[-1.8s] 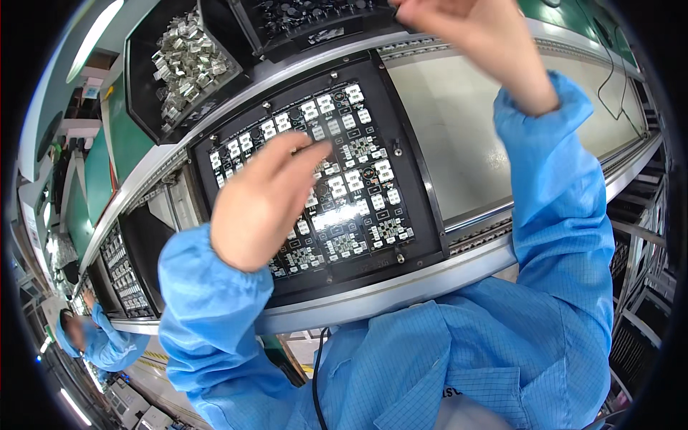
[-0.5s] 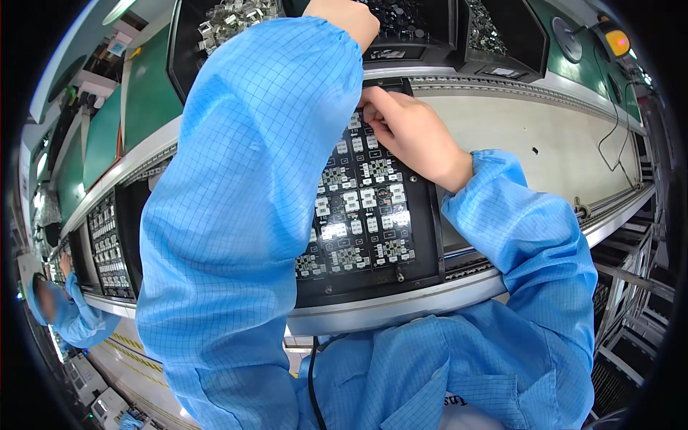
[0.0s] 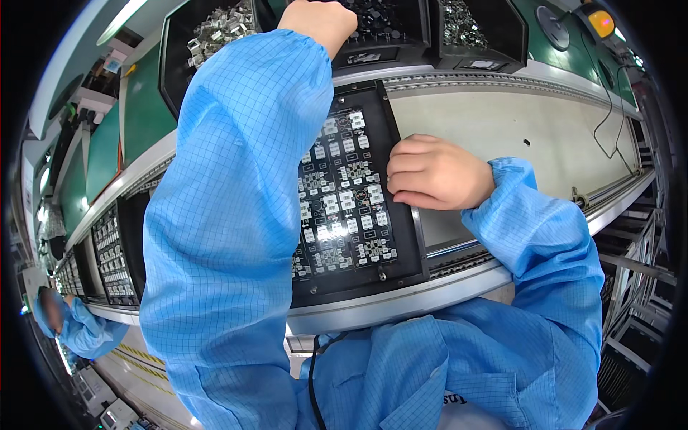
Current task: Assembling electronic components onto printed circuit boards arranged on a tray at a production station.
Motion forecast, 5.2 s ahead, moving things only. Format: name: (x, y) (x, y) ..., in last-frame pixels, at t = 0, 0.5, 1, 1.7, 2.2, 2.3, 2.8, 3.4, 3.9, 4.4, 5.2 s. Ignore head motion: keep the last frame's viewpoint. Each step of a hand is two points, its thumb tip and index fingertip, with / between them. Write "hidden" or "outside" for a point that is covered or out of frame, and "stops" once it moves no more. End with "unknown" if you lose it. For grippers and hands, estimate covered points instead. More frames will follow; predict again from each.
small black round component: hidden hidden (297, 112) (354, 123) (350, 118) (350, 118) (348, 119) stops
small black round component: hidden hidden hidden hidden hidden hidden hidden hidden hidden (323, 73) (362, 186)
small shiny metal component: hidden hidden hidden hidden (378, 34) (379, 33) (380, 38) (401, 41) (364, 192) (370, 195) hidden
left hand: (329, 34)/(326, 37) (280, 28)/(264, 30) (290, 118)/(307, 103) (341, 124)/(358, 117) (338, 122)/(350, 115) (335, 122)/(347, 115) (334, 124)/(345, 118) (298, 53)/(312, 44) (273, 50)/(280, 46) (311, 76)/(329, 67) (349, 191)/(369, 181)
right hand: (401, 199)/(401, 189) (409, 193)/(425, 184) (368, 37)/(369, 28) (390, 33)/(379, 29) (394, 35)/(387, 29) (394, 36)/(387, 29) (396, 38)/(390, 31) (412, 51)/(408, 41) (375, 194)/(370, 191) (381, 196)/(379, 196) (398, 156)/(391, 144)

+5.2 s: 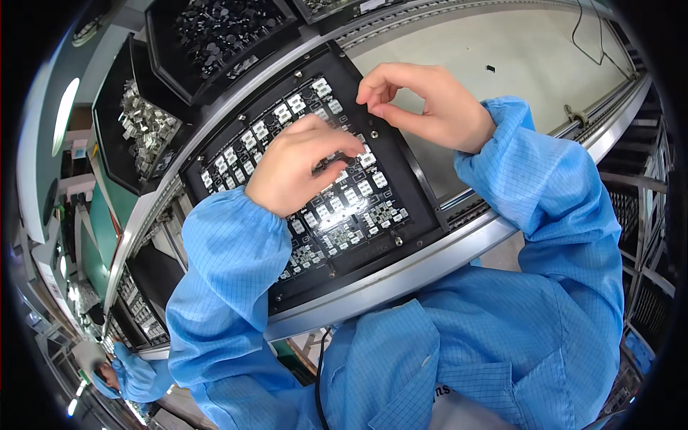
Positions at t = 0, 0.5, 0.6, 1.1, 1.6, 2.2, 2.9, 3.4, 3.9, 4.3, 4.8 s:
black tray of circuit boards: (304, 177) (304, 177) (304, 177) (291, 190) (292, 182) (317, 173) (322, 174) (331, 161) (221, 248) stops
handful of silver metal clips: hidden hidden hidden hidden hidden (116, 148) (106, 163) (197, 260) (223, 279) (227, 282) (262, 266)
silver metal clip: hidden hidden hidden hidden hidden hidden hidden hidden hidden (199, 285) (175, 195)
left hand: (341, 167)/(358, 149) (337, 175)/(362, 162) (338, 177)/(364, 164) (171, 105)/(169, 82) (160, 120)/(146, 95) (123, 150)/(118, 138) (90, 161)/(94, 160) (177, 240)/(186, 240) (206, 260)/(218, 258) (203, 258)/(217, 257) (247, 242)/(255, 245)
right hand: (379, 111)/(366, 101) (382, 110)/(370, 99) (383, 110)/(370, 99) (392, 180)/(389, 174) (384, 147)/(406, 146) (387, 114)/(407, 126) (387, 112)/(408, 126) (398, 107)/(423, 119) (225, 282)/(202, 265) (221, 276)/(205, 265) (188, 186)/(174, 174)

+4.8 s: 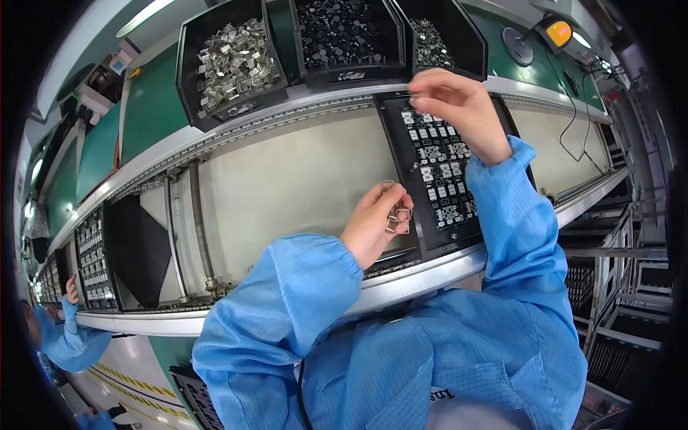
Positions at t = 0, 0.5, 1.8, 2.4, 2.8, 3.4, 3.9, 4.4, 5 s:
handful of silver metal clips: (397, 216) (375, 237) (379, 239) (379, 233) (374, 218) (372, 231) stops
silver metal clip: (414, 102) (411, 113) (400, 118) (395, 120) (369, 120) stops
left hand: (396, 187)/(398, 194) (381, 214)/(384, 222) (387, 219)/(390, 226) (388, 221)/(392, 223) (390, 219)/(392, 218) (376, 208)/(392, 215) (375, 202)/(383, 225) stops
right hand: (422, 106)/(413, 89) (416, 119)/(402, 106) (409, 125)/(393, 108) (402, 124)/(390, 111) (399, 195)/(375, 179) (395, 207)/(385, 193) (395, 198)/(380, 184) (399, 196)/(382, 179) (399, 197)/(384, 174)

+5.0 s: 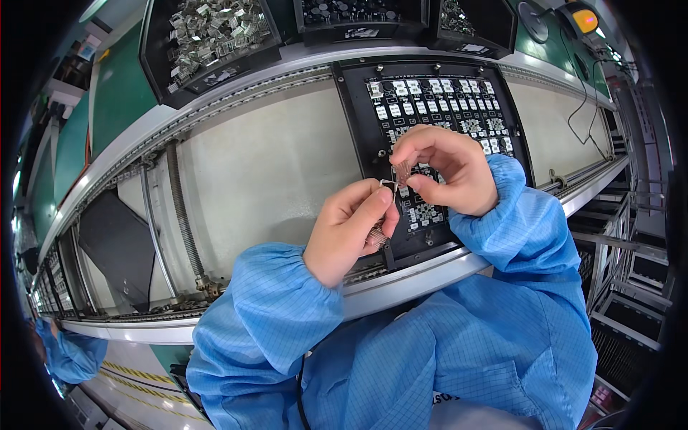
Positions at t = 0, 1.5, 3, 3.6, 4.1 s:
handful of silver metal clips: (377, 228) (387, 221) (334, 179) (348, 186) (349, 188)
silver metal clip: (402, 174) (406, 170) (443, 145) (413, 149) (421, 137)
left hand: (384, 187)/(389, 215) (392, 180)/(397, 206) (319, 149)/(334, 163) (336, 148)/(351, 166) (338, 151)/(353, 169)
right hand: (410, 185)/(393, 159) (425, 181)/(417, 180) (436, 161)/(428, 137) (423, 168)/(408, 141) (419, 155)/(407, 133)

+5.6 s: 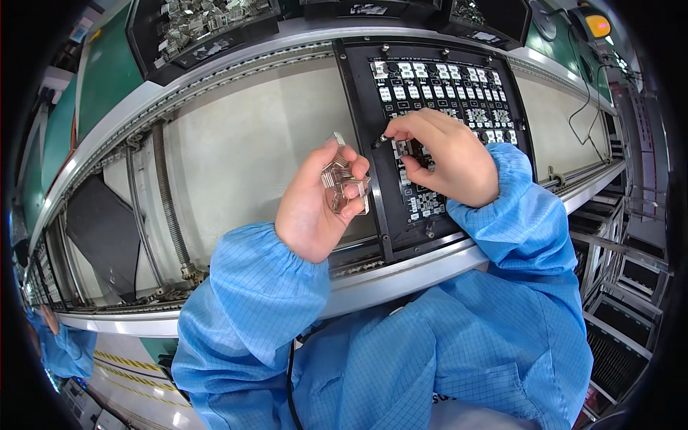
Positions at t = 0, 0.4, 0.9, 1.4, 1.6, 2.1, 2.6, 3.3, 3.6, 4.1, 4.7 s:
handful of silver metal clips: hidden (345, 180) (341, 176) (345, 173) (352, 175) (394, 198) (381, 185) (362, 168) (359, 171) (370, 174) (376, 171)
silver metal clip: hidden hidden hidden hidden hidden (398, 159) (433, 141) (457, 52) (426, 52) (419, 65) (414, 66)
right hand: (411, 156)/(394, 132) (409, 156)/(392, 134) (403, 155)/(387, 135) (402, 162)/(387, 136) (403, 158)/(388, 138) (422, 178)/(400, 139) (434, 163)/(429, 120) (468, 54)/(456, 36) (429, 58)/(416, 44) (426, 72)/(411, 53) (421, 73)/(408, 52)

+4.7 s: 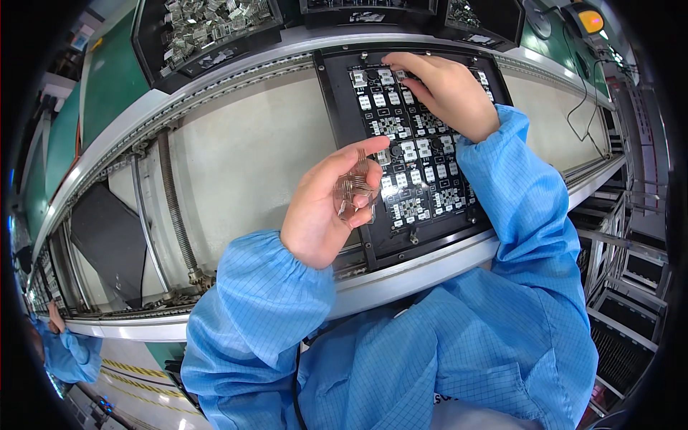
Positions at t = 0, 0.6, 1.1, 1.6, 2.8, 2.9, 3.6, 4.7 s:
handful of silver metal clips: (355, 190) (373, 192) (359, 178) (345, 168) (371, 167) (371, 167) (388, 195) (370, 164)
silver metal clip: hidden (387, 163) (417, 140) (414, 147) (413, 148) (413, 148) hidden hidden
silver metal clip: hidden hidden hidden hidden (376, 139) (375, 139) (407, 160) (414, 75)
left hand: (353, 151)/(382, 145) (376, 156)/(391, 134) (353, 152)/(367, 131) (329, 129)/(347, 121) (355, 123)/(374, 124) (356, 124)/(373, 124) (397, 147)/(401, 135) (354, 126)/(367, 117)
right hand: (407, 82)/(392, 60) (409, 180)/(385, 138) (426, 154)/(411, 138) (422, 156)/(404, 136) (424, 154)/(410, 134) (424, 154)/(410, 133) (419, 163)/(409, 146) (423, 80)/(416, 72)

